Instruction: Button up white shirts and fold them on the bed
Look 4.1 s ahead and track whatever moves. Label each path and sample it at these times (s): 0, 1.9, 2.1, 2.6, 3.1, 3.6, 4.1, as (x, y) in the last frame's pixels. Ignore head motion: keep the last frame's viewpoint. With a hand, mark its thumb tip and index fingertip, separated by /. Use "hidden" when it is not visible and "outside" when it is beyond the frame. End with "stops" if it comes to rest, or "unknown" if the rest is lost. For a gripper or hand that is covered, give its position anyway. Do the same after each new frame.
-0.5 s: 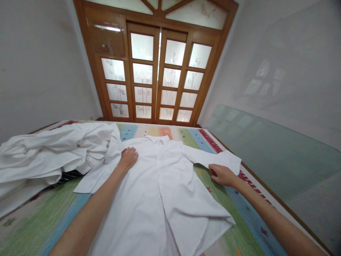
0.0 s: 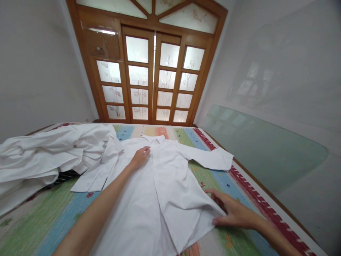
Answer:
white button-up shirt: hidden (158, 190) (159, 190) (157, 189) (158, 190) (157, 189) (154, 184)
left hand: (148, 151)/(150, 148) (159, 168)/(158, 159) (165, 191)/(166, 178) (167, 227)/(166, 213) (156, 209)/(159, 206) (155, 207)/(160, 190) (155, 209)/(160, 189)

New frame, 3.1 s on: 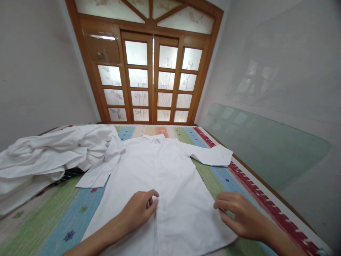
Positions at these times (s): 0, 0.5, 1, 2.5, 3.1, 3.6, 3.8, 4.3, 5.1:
white button-up shirt: (158, 184) (157, 184) (155, 179) (157, 178) stops
left hand: (156, 201)/(160, 199) (156, 200)/(161, 185) (156, 202)/(160, 183) (159, 202)/(164, 184) (159, 204)/(164, 184) (159, 205)/(164, 185) (151, 185)/(154, 172) (131, 150)/(127, 146) unknown
right hand: (221, 209)/(220, 212) (169, 147)/(165, 147) (158, 140)/(156, 140) (153, 149)/(156, 144) (164, 147)/(166, 142) (187, 144)/(187, 143) (191, 146)/(192, 146) (196, 150)/(200, 150) (212, 153)/(216, 153)

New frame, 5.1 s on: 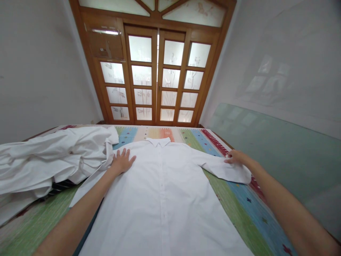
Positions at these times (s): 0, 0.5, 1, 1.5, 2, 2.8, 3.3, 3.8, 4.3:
right hand: (225, 162)/(230, 162) (229, 150)/(236, 154) (200, 154)/(198, 152) (168, 149)/(166, 149) (157, 146)/(160, 146) (160, 144)/(161, 146) stops

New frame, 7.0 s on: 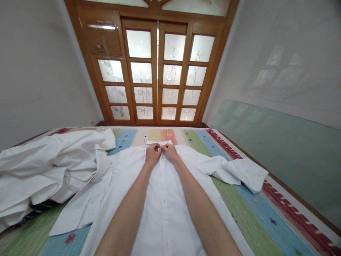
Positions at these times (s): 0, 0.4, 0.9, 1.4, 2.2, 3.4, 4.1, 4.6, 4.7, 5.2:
white button-up shirt: (164, 193) (164, 194) (164, 195) (163, 197) (164, 206) (164, 206) (164, 200) stops
left hand: (161, 149)/(161, 148) (161, 149)/(161, 149) (156, 150)/(159, 145) (156, 155)/(155, 150) (156, 163)/(155, 156) (151, 174)/(155, 169) (157, 161)/(160, 159) (159, 158)/(160, 160) (159, 158)/(160, 160) (159, 158)/(160, 157)
right hand: (162, 147)/(161, 150) (162, 147)/(161, 150) (161, 148)/(164, 149) (160, 149)/(163, 147) (159, 167)/(162, 157) (163, 170)/(163, 168) (164, 158)/(162, 161) stops

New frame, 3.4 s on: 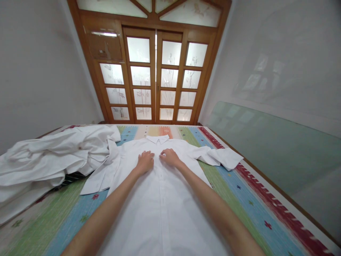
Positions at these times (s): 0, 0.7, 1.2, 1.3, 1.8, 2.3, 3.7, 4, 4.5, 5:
white button-up shirt: (161, 186) (161, 181) stops
left hand: (151, 159)/(154, 156) (156, 150)/(158, 149) (158, 148)/(158, 150) (157, 148)/(158, 150) (158, 148)/(159, 147) (157, 148)/(158, 147) (159, 150)/(158, 147) (158, 150)/(158, 147) (157, 149)/(159, 148) (156, 152)/(158, 150)
right hand: (161, 156)/(161, 155) (161, 148)/(160, 150) (163, 149)/(159, 150) (162, 149)/(159, 149) (161, 148)/(159, 149) (160, 149)/(159, 149) (160, 149)/(159, 150) (161, 148)/(159, 150) (160, 148)/(160, 150) (160, 153)/(159, 149)

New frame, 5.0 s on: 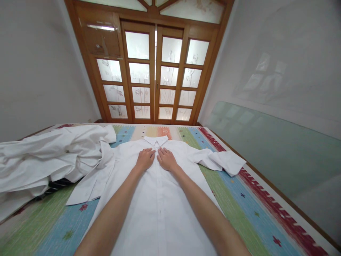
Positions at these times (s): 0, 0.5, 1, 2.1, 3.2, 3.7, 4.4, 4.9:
white button-up shirt: (159, 186) (159, 190) (158, 191) (160, 192) stops
left hand: (153, 155)/(156, 153) (154, 163)/(158, 161) (156, 165)/(159, 164) (155, 164)/(156, 166) (155, 162)/(157, 165) (156, 162)/(158, 163) stops
right hand: (158, 156)/(156, 151) (155, 173)/(156, 164) (158, 164)/(158, 165) (160, 163)/(158, 165) stops

